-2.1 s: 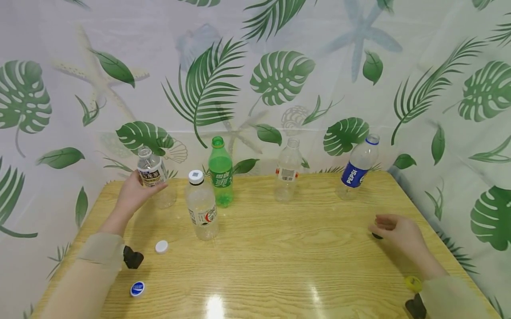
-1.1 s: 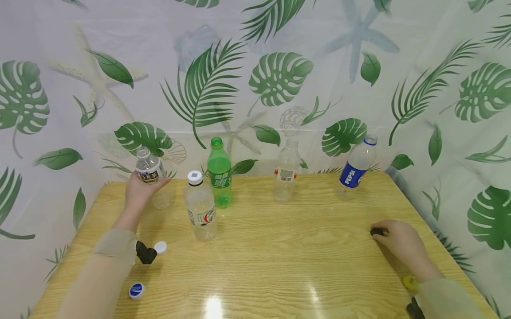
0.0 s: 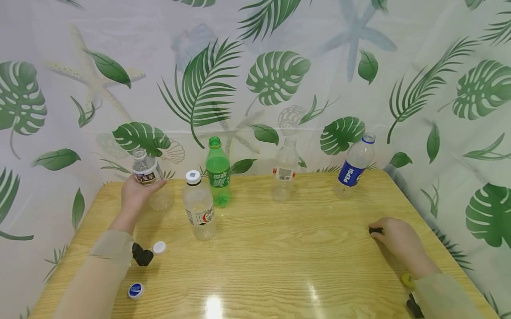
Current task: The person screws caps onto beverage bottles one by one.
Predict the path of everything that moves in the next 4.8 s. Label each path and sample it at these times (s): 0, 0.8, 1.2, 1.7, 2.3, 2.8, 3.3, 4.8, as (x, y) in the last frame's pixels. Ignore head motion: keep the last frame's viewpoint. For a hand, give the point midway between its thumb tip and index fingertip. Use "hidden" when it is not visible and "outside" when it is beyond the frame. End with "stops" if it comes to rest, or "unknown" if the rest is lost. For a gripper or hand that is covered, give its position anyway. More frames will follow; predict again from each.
clear oolong tea bottle: (151, 180) (149, 169) (141, 148) (134, 119) (160, 103) (198, 111) (226, 141) (251, 220)
left hand: (174, 177) (173, 168) (167, 151) (164, 125) (187, 110) (220, 121) (247, 148) (266, 215)

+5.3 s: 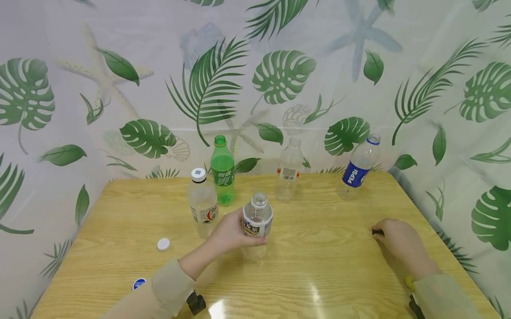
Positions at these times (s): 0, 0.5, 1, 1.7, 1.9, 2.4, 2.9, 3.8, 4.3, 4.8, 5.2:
black bottle cap: (377, 232) (377, 232) (377, 232) (367, 221) (356, 212) (330, 194) (302, 188) (265, 197) (260, 203) stops
right hand: (372, 227) (371, 228) (372, 228) (361, 218) (350, 209) (327, 193) (301, 185) (268, 194) (263, 200) stops

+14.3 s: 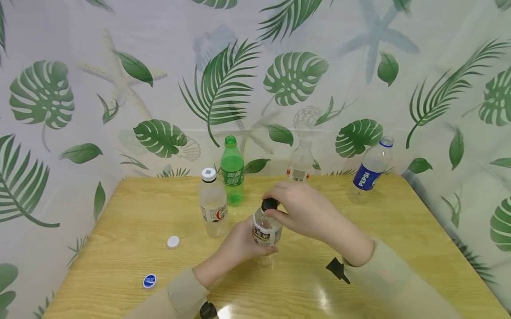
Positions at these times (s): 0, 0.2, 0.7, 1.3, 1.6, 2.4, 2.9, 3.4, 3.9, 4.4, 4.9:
clear oolong tea bottle: (267, 231) (267, 232) (266, 233) (268, 232) (268, 232) (268, 235) (264, 225) (260, 213) (252, 211) (248, 208) (248, 206)
black bottle cap: (270, 205) (270, 205) (269, 206) (269, 207) (270, 208) (270, 210) (266, 198) (261, 186) (250, 185) (246, 182) (246, 180)
left hand: (281, 226) (281, 226) (281, 228) (282, 228) (282, 229) (274, 231) (269, 220) (263, 209) (255, 209) (250, 208) (250, 209)
right hand: (273, 205) (273, 204) (276, 206) (274, 218) (275, 222) (276, 225) (273, 214) (269, 203) (261, 202) (258, 200) (257, 198)

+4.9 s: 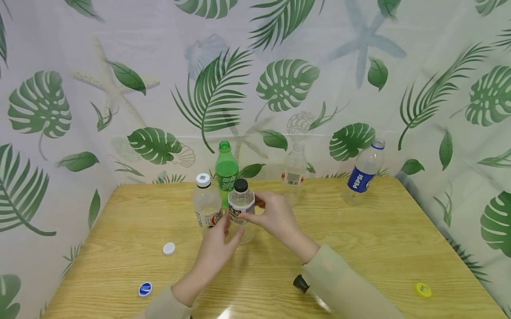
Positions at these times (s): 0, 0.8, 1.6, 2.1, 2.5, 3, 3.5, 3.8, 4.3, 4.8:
left hand: (246, 214) (245, 217) (247, 218) (246, 198) (241, 178) (236, 160) (216, 134) (210, 133) (219, 142) (224, 155)
right hand: (252, 203) (251, 203) (255, 200) (263, 196) (274, 196) (289, 197) (312, 196) (326, 200) (346, 207) (364, 221)

